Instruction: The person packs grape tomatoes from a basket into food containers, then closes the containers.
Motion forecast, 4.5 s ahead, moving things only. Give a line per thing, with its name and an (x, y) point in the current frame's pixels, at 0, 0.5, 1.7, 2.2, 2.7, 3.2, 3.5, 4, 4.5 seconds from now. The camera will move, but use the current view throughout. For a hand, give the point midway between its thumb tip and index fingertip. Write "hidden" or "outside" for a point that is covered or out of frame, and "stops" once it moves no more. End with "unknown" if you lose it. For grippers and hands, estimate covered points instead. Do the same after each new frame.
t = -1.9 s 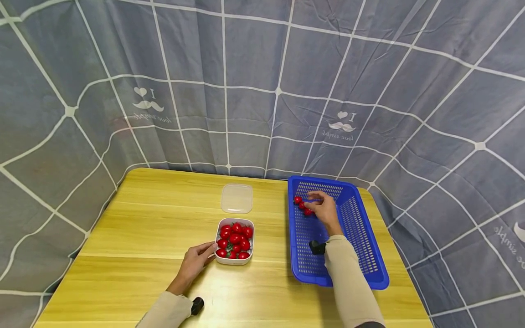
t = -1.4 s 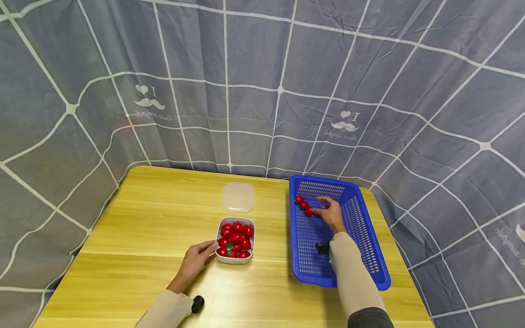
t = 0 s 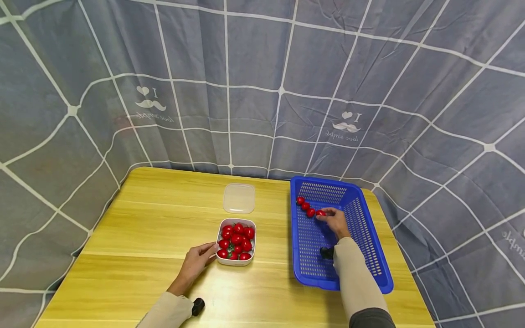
red grape tomato: (320, 214) (316, 211) (279, 220) (259, 230) (247, 243) stops
right hand: (317, 215) (312, 212) (274, 222) (254, 232) (241, 246) (241, 248) (250, 238) (283, 213) (304, 204)

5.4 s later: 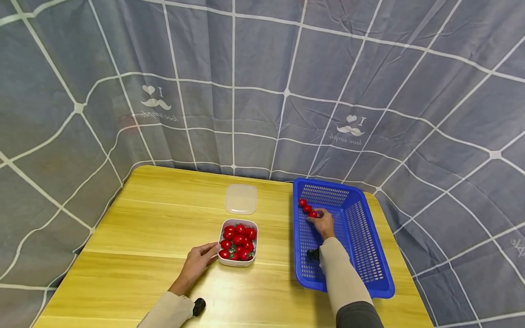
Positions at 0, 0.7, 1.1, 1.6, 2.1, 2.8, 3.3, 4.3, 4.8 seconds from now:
red grape tomato: (313, 215) (313, 215) (310, 212) (301, 213) (286, 217) (253, 227) (234, 236) hidden hidden
right hand: (309, 216) (308, 216) (306, 215) (297, 215) (281, 218) (247, 229) (229, 238) (262, 214) (294, 201)

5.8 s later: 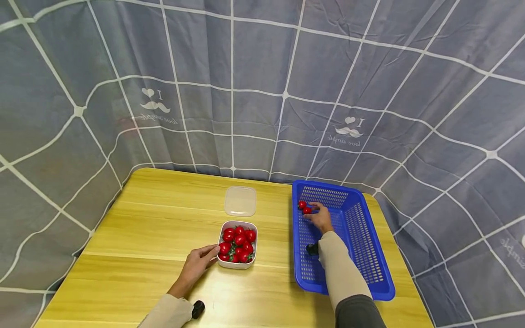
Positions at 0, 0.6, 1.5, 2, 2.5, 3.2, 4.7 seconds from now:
red grape tomato: (307, 210) (303, 213) (303, 210) (302, 207) (286, 214) (265, 225) (245, 236)
right hand: (305, 212) (302, 216) (301, 211) (299, 208) (284, 216) (262, 226) (242, 238)

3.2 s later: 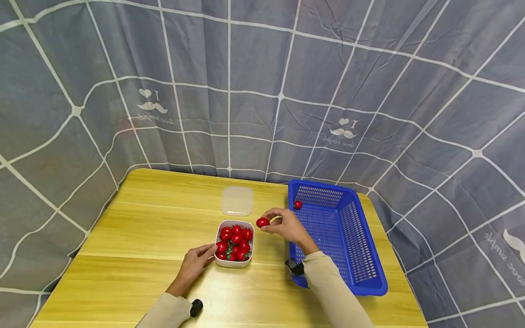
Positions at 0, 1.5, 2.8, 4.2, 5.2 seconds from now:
red grape tomato: (262, 222) (242, 234) hidden hidden hidden
red grape tomato: (298, 204) (298, 204) (298, 204) (296, 218) (300, 209)
right hand: (259, 225) (239, 237) (298, 204) (294, 215) (295, 211)

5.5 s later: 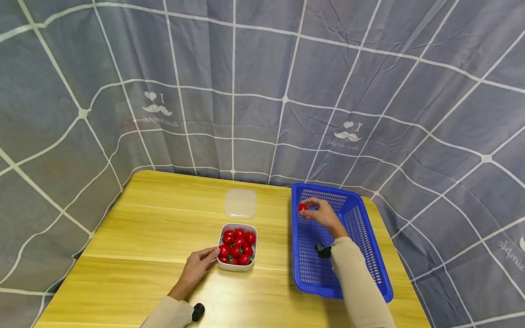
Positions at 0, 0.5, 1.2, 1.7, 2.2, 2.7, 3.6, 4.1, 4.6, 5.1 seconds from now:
red grape tomato: (303, 208) (288, 213) (259, 222) (245, 226) (237, 231) (234, 232) (239, 232) hidden hidden hidden
left hand: (216, 250) (216, 250) (216, 250) (216, 250) (216, 250) (216, 250) (216, 250) (212, 231) (210, 207) (216, 204)
right hand: (298, 210) (284, 214) (254, 224) (240, 228) (232, 234) (229, 234) (234, 231) (245, 216) (254, 204) (254, 209)

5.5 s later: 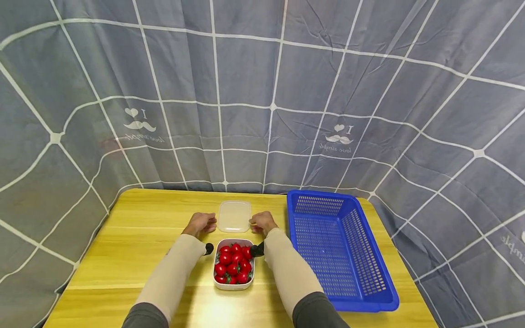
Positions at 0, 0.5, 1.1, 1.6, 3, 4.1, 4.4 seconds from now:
translucent square plastic lid: (234, 216) (234, 217) (236, 217) (236, 214) (237, 221) (236, 245) (234, 251)
left hand: (212, 217) (215, 219) (216, 220) (216, 218) (214, 225) (213, 242) (212, 246)
right hand: (247, 220) (246, 222) (248, 223) (249, 220) (254, 219) (252, 241) (251, 246)

